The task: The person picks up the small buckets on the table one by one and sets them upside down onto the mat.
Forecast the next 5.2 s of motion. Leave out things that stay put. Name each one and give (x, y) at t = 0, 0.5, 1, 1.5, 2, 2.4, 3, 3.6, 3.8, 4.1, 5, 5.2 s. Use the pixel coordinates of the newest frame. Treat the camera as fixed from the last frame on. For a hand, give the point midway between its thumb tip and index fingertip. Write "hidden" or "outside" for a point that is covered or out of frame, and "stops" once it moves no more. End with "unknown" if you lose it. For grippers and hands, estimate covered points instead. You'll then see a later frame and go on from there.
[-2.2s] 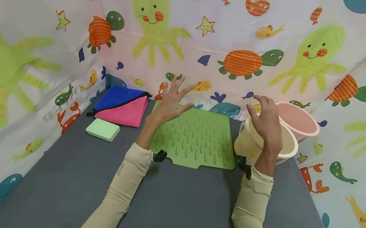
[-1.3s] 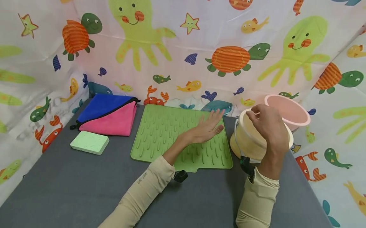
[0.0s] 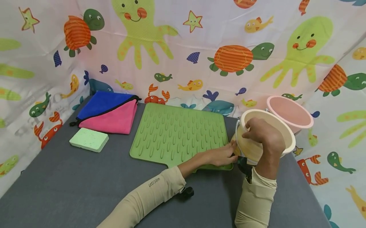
cream plastic bucket: (264, 136) (264, 137) (263, 133) (259, 125) (246, 104) (241, 92) (226, 80) (206, 65) (202, 57) (204, 54) (201, 58) (198, 57)
left hand: (239, 146) (240, 148) (239, 147) (238, 142) (227, 129) (222, 122) (204, 102) (190, 88) (192, 85) (184, 79) (170, 72) (163, 70)
right hand: (247, 137) (248, 138) (246, 135) (241, 129) (232, 110) (232, 100) (218, 95) (239, 87) (251, 76) (234, 77) (222, 87) (221, 88)

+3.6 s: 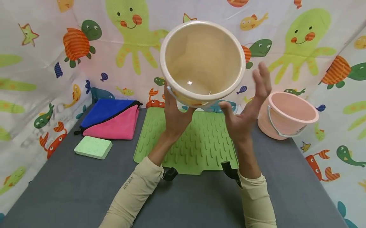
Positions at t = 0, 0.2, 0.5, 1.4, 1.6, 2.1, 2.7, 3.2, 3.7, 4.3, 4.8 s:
cream plastic bucket: (202, 66) (197, 59) (199, 56) (195, 60) (192, 59) (191, 62) (182, 67) (179, 64) (178, 63) (183, 65) (184, 81)
left hand: (188, 90) (189, 86) (180, 81) (165, 75) (159, 74) (166, 74) (157, 69) (144, 66) (145, 69) (150, 87) (166, 90)
right hand: (234, 86) (247, 74) (230, 77) (218, 87) (217, 88) (215, 87) (202, 94) (202, 93) (203, 92) (208, 95) (217, 88)

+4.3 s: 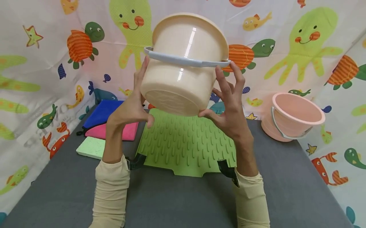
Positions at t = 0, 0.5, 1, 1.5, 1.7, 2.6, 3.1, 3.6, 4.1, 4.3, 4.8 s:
cream plastic bucket: (184, 65) (185, 80) (174, 84) (168, 97) (167, 99) (166, 121) stops
left hand: (150, 87) (166, 89) (158, 94) (155, 92) (155, 92) (155, 110) (156, 111) (161, 99) (174, 107) (174, 108) unknown
right hand: (209, 94) (218, 88) (200, 92) (188, 97) (187, 97) (180, 113) (182, 113) (180, 114) (184, 112) (189, 112) (199, 110)

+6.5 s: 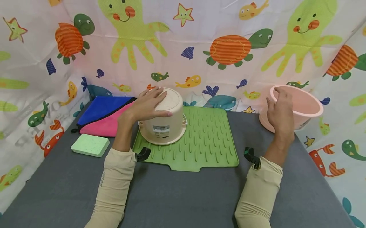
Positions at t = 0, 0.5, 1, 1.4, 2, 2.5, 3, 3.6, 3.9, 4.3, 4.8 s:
pink plastic bucket: (290, 110) (290, 110) (282, 111) (276, 116) (274, 117) (271, 124) (271, 125) (268, 128) (269, 129) (270, 130) (249, 119)
right hand: (272, 93) (278, 104) (272, 109) (263, 112) (257, 112) (256, 124) (256, 129) (252, 132) (253, 136) (261, 134) (260, 116)

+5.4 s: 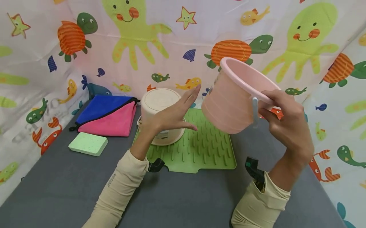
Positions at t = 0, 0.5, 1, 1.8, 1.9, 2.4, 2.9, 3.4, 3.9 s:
pink plastic bucket: (239, 96) (226, 90) (230, 68) (238, 66) (238, 62) (243, 55) (245, 52) (244, 49) (239, 50)
left hand: (200, 107) (193, 95) (190, 87) (192, 81) (194, 82) (196, 82) (197, 84) (195, 84) (196, 82)
right hand: (259, 104) (261, 94) (265, 83) (253, 95) (252, 94) (254, 94) (259, 94) (259, 96) (262, 95)

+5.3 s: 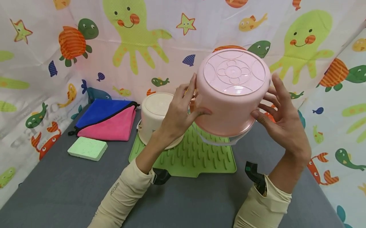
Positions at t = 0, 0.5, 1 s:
pink plastic bucket: (232, 92) (227, 107) hidden
left hand: (203, 93) (209, 98) unknown
right hand: (261, 96) (249, 103) unknown

